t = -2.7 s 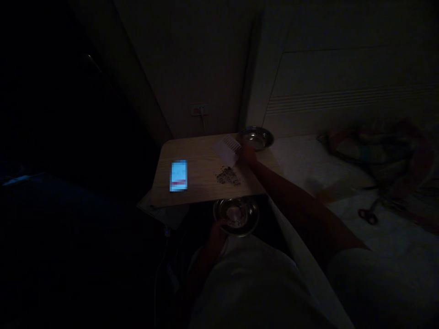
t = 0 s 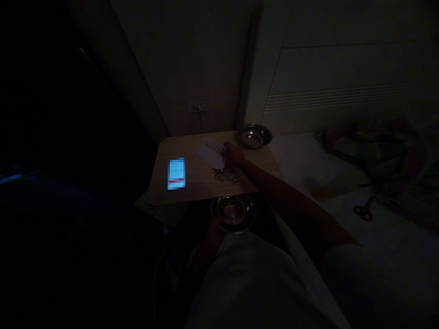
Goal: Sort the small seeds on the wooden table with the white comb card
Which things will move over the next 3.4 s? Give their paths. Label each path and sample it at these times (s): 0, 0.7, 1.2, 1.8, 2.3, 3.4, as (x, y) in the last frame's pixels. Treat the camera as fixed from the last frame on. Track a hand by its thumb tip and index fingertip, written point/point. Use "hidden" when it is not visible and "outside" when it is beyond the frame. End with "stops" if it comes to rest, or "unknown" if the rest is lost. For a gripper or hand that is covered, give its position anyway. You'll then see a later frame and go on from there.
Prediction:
white comb card: (212, 154) (212, 155) (214, 155) (216, 147) (218, 145) (220, 145)
right hand: (222, 153)/(222, 147) (223, 155)/(222, 150) (223, 153)/(223, 148) (225, 148)/(226, 143) (229, 146)/(230, 142) (230, 147)/(231, 144)

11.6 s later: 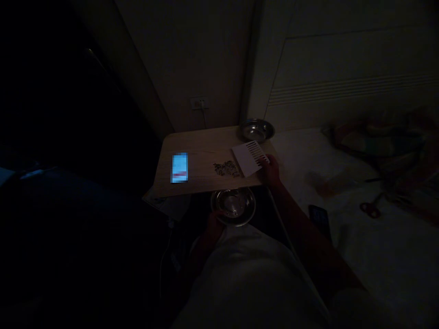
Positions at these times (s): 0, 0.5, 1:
white comb card: (250, 158) (247, 160) (229, 171)
right hand: (260, 159)/(262, 160) (262, 158)/(262, 159) (238, 170)/(242, 167)

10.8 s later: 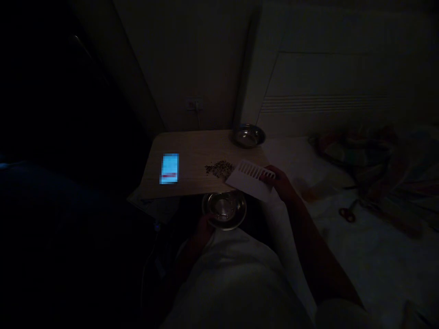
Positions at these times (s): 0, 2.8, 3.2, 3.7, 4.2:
white comb card: (251, 180) (268, 156) (285, 141) (254, 173) (291, 158)
right hand: (261, 179)/(263, 175) (273, 163)/(286, 154) (299, 140)/(311, 135) (268, 174)/(270, 168) (291, 153)/(280, 158)

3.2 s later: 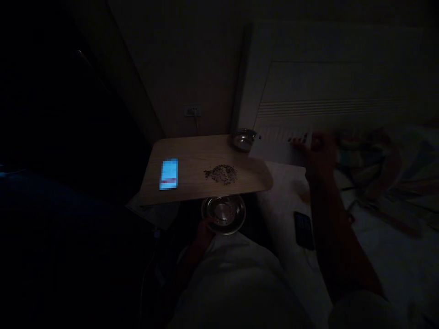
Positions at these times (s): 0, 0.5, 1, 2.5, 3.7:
white comb card: (281, 145) (253, 177) (288, 162) (244, 166) (239, 158)
right hand: (294, 144)/(306, 139) (267, 178)/(268, 172) (287, 157)/(278, 162) (249, 162)/(250, 153) (242, 152)/(241, 144)

